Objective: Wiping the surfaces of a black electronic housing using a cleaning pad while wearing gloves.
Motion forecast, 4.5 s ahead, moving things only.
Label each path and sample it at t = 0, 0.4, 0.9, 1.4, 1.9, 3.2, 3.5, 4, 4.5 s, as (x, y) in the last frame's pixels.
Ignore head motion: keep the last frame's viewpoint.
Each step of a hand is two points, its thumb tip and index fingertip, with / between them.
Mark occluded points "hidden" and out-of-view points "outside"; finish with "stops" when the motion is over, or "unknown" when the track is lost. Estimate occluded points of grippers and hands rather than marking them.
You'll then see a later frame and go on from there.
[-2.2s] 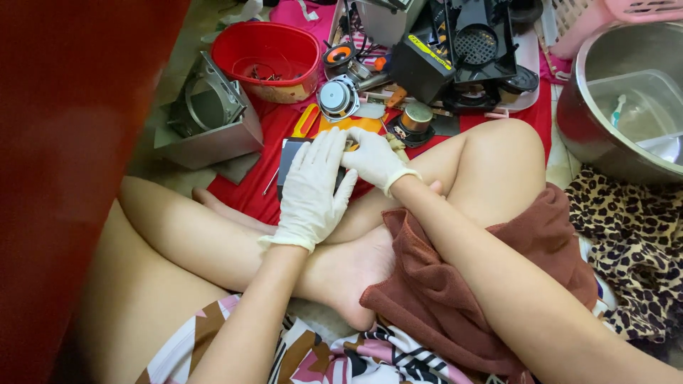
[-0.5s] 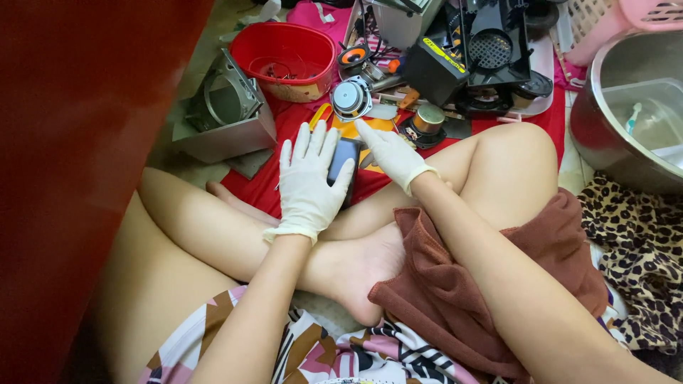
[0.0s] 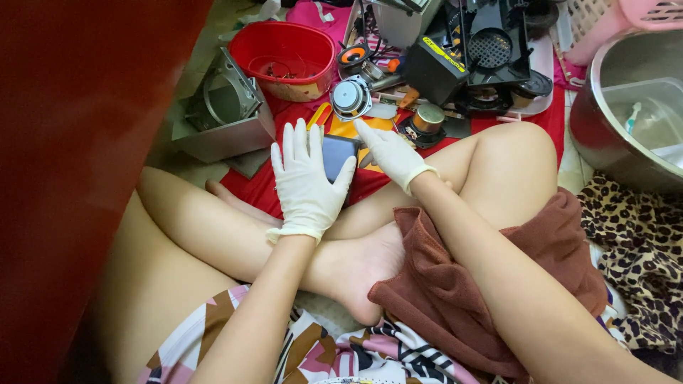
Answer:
left hand: (355, 161)/(320, 127) (369, 168)/(348, 132) (359, 160)/(343, 132) (346, 153)/(324, 124) (355, 156)/(349, 139) (343, 154)/(341, 141) (362, 161)/(339, 128) (348, 155)/(319, 124) (360, 164)/(349, 132)

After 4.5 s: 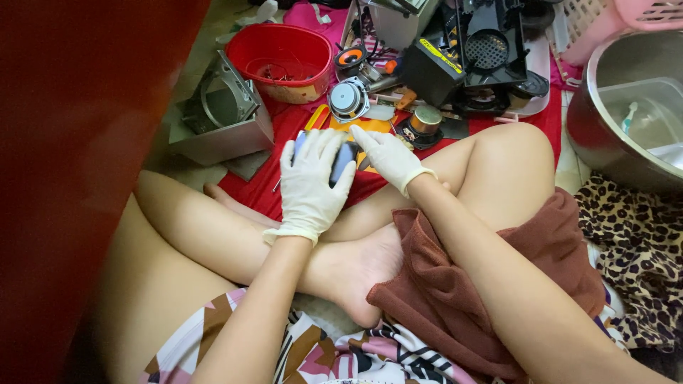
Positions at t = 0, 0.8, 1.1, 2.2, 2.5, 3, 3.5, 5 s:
left hand: (356, 165)/(345, 133) (343, 157)/(329, 128) (344, 156)/(322, 125) (340, 156)/(317, 123) (344, 157)/(315, 124) (346, 157)/(323, 126) (343, 158)/(314, 125) (373, 174)/(355, 139)
right hand: (349, 128)/(355, 137) (353, 127)/(357, 135) (351, 127)/(355, 137) (353, 125)/(358, 136) (350, 130)/(357, 140) (350, 129)/(356, 139) (349, 129)/(354, 141) (368, 149)/(358, 121)

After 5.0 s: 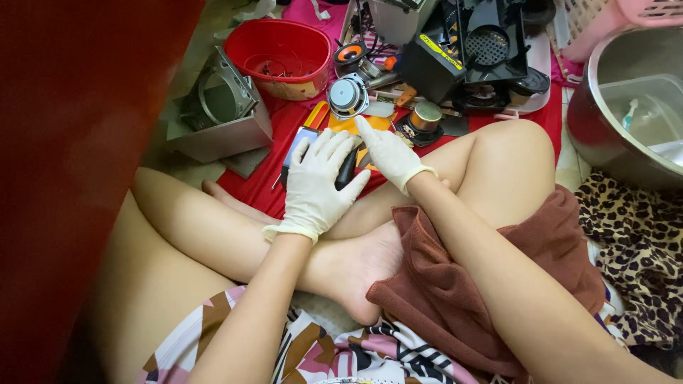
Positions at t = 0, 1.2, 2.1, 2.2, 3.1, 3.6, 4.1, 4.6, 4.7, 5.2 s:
small yellowish cleaning pad: hidden hidden (321, 128) (331, 132) (318, 126) (334, 135) (338, 148) (330, 142) (328, 141) (324, 143)
left hand: (374, 172)/(356, 137) (356, 170)/(356, 138) (351, 168)/(324, 124) (352, 168)/(334, 128) (352, 165)/(319, 122) (351, 167)/(336, 130) (352, 170)/(340, 138) (345, 160)/(317, 118) (345, 159)/(314, 116) (337, 163)/(296, 120)
right hand: (369, 147)/(358, 119) (349, 123)/(353, 142) (349, 126)/(354, 147) (350, 126)/(355, 147) (350, 128)/(351, 147) (346, 132)/(351, 158) (345, 139)/(351, 144) (329, 159)/(326, 140) (326, 162)/(326, 137) (326, 160)/(326, 145)

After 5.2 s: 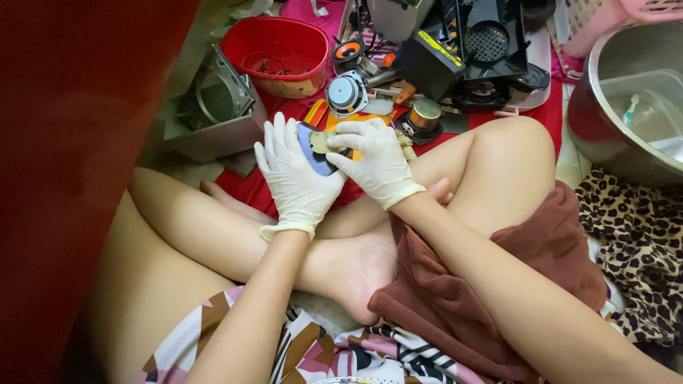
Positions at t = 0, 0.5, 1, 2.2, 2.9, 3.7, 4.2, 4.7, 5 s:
small yellowish cleaning pad: (322, 142) (324, 142) (333, 137) (334, 137) (337, 135) (334, 140) (335, 137) stops
right hand: (325, 159)/(325, 144) (327, 156)/(328, 141) (334, 153)/(338, 138) (334, 154)/(341, 140) (337, 152)/(344, 140) (333, 157)/(340, 145) (335, 153)/(344, 144) (339, 155)/(347, 146) (341, 152)/(348, 144)

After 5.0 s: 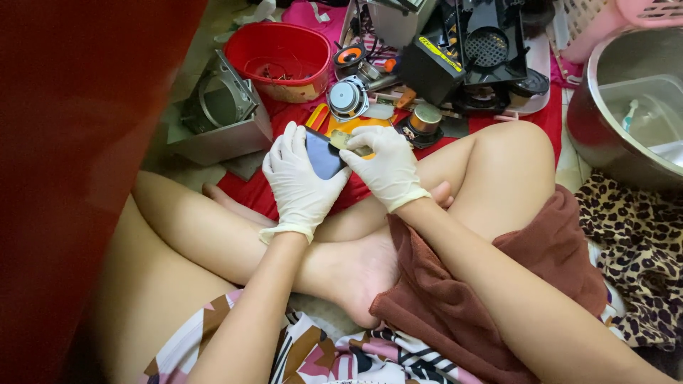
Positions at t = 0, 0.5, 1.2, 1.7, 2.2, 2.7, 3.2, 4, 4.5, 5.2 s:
small yellowish cleaning pad: (340, 140) (336, 143) (333, 142) (334, 140) (332, 143) (331, 144) (334, 142) (335, 142) (338, 149) (329, 154)
right hand: (341, 156)/(349, 148) (338, 157)/(341, 153) (335, 157)/(339, 154) (338, 155)/(342, 151) (335, 158)/(337, 156) (335, 158)/(337, 155) (335, 155)/(339, 153) (339, 156)/(342, 153) (342, 163)/(344, 159) (332, 165)/(336, 165)

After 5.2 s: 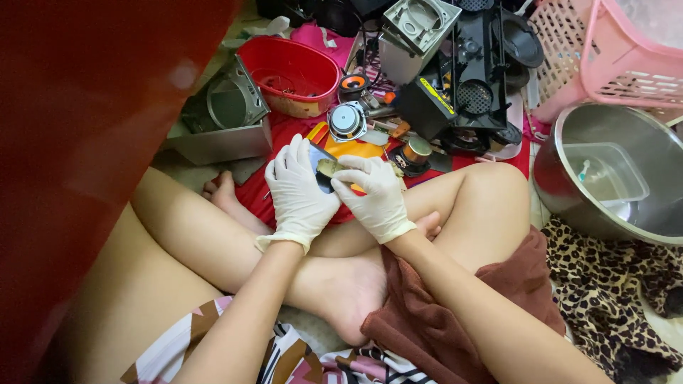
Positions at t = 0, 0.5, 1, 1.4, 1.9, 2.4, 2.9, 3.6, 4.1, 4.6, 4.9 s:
small yellowish cleaning pad: (329, 169) (327, 169) (332, 156) (323, 155) (318, 163) (320, 155) (323, 153) (324, 151) (315, 161) stops
left hand: (338, 183)/(307, 138) (335, 186)/(309, 140) (342, 189)/(307, 143) (343, 188)/(308, 144) (335, 184)/(298, 139) (290, 162)/(281, 138) (288, 157)/(291, 158) stops
right hand: (331, 179)/(334, 179) (330, 180)/(332, 179) (335, 168)/(339, 168) (326, 164)/(330, 165) (321, 175)/(324, 176) (320, 168)/(325, 168) (324, 167)/(329, 167) (324, 164)/(330, 165) (317, 173)/(322, 173) stops

